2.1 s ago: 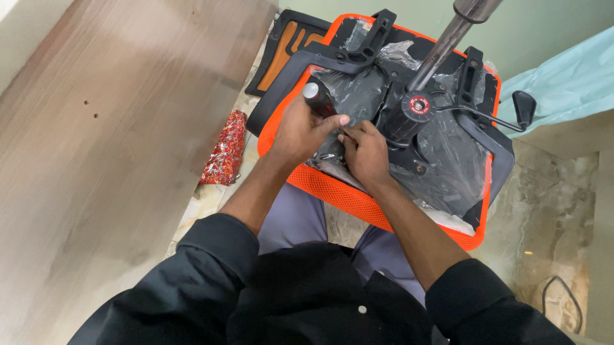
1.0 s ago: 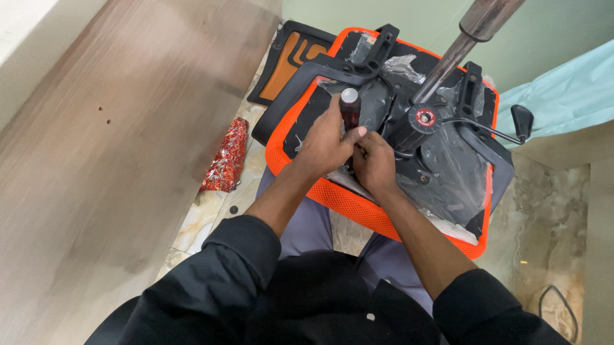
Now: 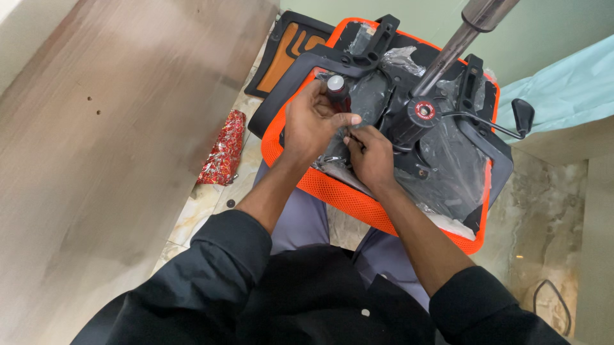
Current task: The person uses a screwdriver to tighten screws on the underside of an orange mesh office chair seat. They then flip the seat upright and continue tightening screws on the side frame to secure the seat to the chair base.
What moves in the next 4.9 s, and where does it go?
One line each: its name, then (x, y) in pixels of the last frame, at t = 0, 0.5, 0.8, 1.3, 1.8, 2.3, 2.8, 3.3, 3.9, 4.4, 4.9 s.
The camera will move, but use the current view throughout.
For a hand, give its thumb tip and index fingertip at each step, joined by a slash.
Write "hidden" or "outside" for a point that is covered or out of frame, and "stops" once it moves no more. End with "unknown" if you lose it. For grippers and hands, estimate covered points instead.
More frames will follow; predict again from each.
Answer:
red and black screwdriver: (341, 101) (338, 104) (335, 107) (333, 111) (329, 115) (336, 113) (341, 114) (337, 113) (333, 125) (355, 110) (368, 122)
left hand: (354, 120)/(336, 95) (355, 119)/(338, 90) (344, 124)/(340, 83) (345, 127)/(341, 93) (345, 129)/(337, 99) (356, 129)/(346, 103) (358, 136)/(337, 114) (355, 131)/(347, 112) (356, 144)/(332, 124) (374, 131)/(355, 107) (340, 147)/(337, 128)
right hand: (347, 140)/(348, 131) (347, 140)/(348, 131) (347, 139)/(348, 131) (347, 139)/(347, 131) (346, 141)/(347, 131) (346, 141)/(348, 136) (349, 141)/(352, 137) (346, 144)/(348, 138) (348, 142)/(351, 140) (355, 138)/(357, 129) (384, 149)/(385, 135)

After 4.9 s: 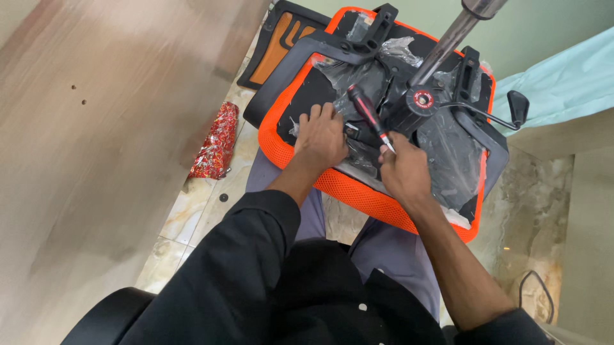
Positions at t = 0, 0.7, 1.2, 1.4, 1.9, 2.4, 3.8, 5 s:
orange mesh office chair: (384, 123) (388, 128) (384, 124) (383, 125) (385, 126) (394, 126) (397, 122) (399, 125)
red and black screwdriver: (370, 117) (375, 137) (370, 152) (369, 161) (372, 166) (379, 177) (406, 105) (417, 108)
small black hex key: (350, 127) hidden hidden hidden hidden hidden (363, 131) (364, 135)
left hand: (340, 142)/(337, 122) (346, 143)/(337, 117) (343, 150)/(348, 125) (326, 129)/(324, 110) (315, 121)/(277, 110) (320, 136)/(310, 128) (357, 134)/(368, 124) (364, 146)/(364, 137)
right hand: (385, 145)/(387, 131) (397, 167)/(396, 150) (384, 172)/(388, 170) (378, 179)/(391, 179) (382, 183)/(397, 186) (390, 190)/(409, 197) (393, 116)/(393, 100) (402, 114)/(444, 64)

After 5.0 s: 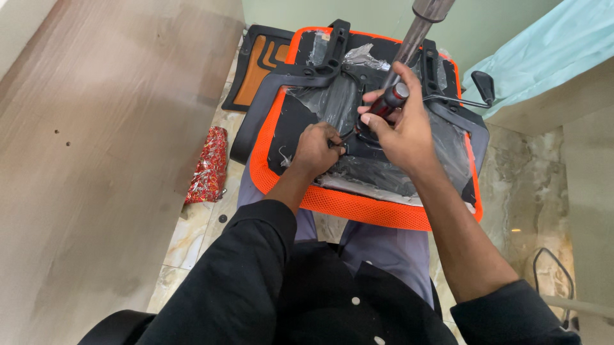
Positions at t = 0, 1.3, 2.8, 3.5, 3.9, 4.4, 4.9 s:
red and black screwdriver: (380, 108) (388, 116) (379, 116) (385, 115) (385, 112) (389, 109) (397, 114)
right hand: (367, 117)/(396, 65) (379, 128)/(400, 107) (379, 120)/(382, 92) (372, 115)/(389, 90) (374, 108)/(392, 88) (375, 111)/(390, 94) (384, 109)/(400, 102)

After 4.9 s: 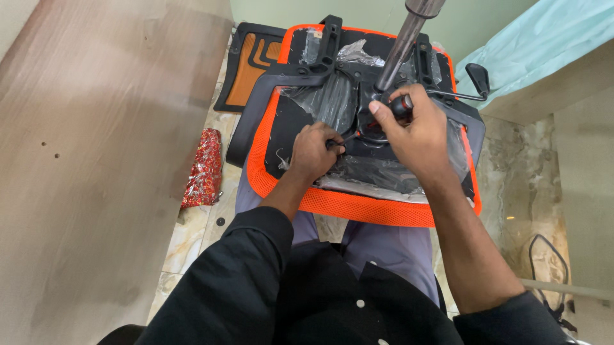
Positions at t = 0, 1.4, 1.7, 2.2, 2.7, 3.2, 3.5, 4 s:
red and black screwdriver: (390, 112) (381, 124) (377, 124) (370, 140) (377, 133) (374, 132) (374, 140) (374, 142)
right hand: (376, 107)/(392, 100) (376, 122)/(389, 113) (382, 134)/(382, 108) (364, 153)/(370, 123) (377, 141)/(385, 109) (379, 140)/(380, 118) (386, 146)/(387, 131) (381, 145)/(388, 133)

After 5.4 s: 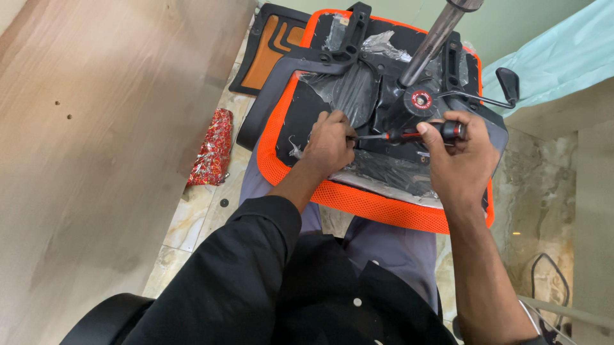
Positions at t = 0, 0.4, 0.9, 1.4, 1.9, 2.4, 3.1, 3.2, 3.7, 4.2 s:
red and black screwdriver: (411, 135) (405, 134) (403, 132) (401, 130) (404, 130) (399, 129) (401, 125) (401, 125) (404, 117) (406, 121)
left hand: (349, 144)/(356, 138) (349, 142)/(358, 137) (348, 136)/(355, 136) (357, 139)/(357, 136) (357, 140)/(360, 133) (359, 142)/(358, 134) (360, 139)/(357, 135) stops
right hand: (421, 126)/(444, 114) (414, 139)/(421, 119) (420, 140)/(421, 118) (404, 145)/(409, 122) (405, 139)/(410, 105) (400, 134)/(407, 102) (403, 134)/(412, 100) (408, 133)/(411, 101) (395, 124)/(412, 100) (407, 115)/(428, 102)

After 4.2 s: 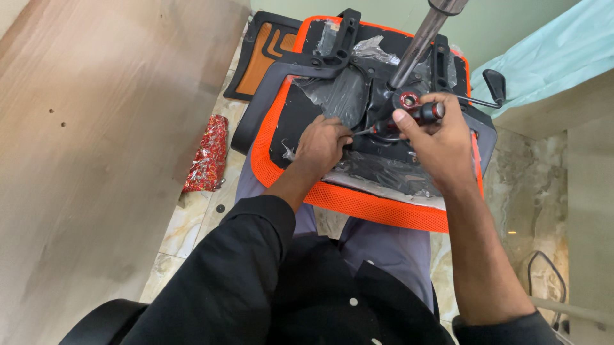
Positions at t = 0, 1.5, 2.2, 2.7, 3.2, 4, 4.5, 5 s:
red and black screwdriver: (398, 121) (404, 130) (402, 120) (401, 125) (401, 123) (400, 123) (442, 122) (385, 143)
left hand: (350, 137)/(352, 135) (355, 143)/(351, 136) (351, 135)/(351, 133) (348, 135)/(352, 131) (352, 135)/(354, 132) (353, 141)/(353, 131) (348, 146)/(351, 119) (353, 137)/(357, 111)
right hand: (399, 114)/(419, 102) (416, 112)/(431, 117) (413, 128)/(431, 97) (409, 127)/(424, 100) (405, 121)/(427, 105) (417, 117)/(430, 113) (469, 96)/(471, 102) (367, 151)/(376, 128)

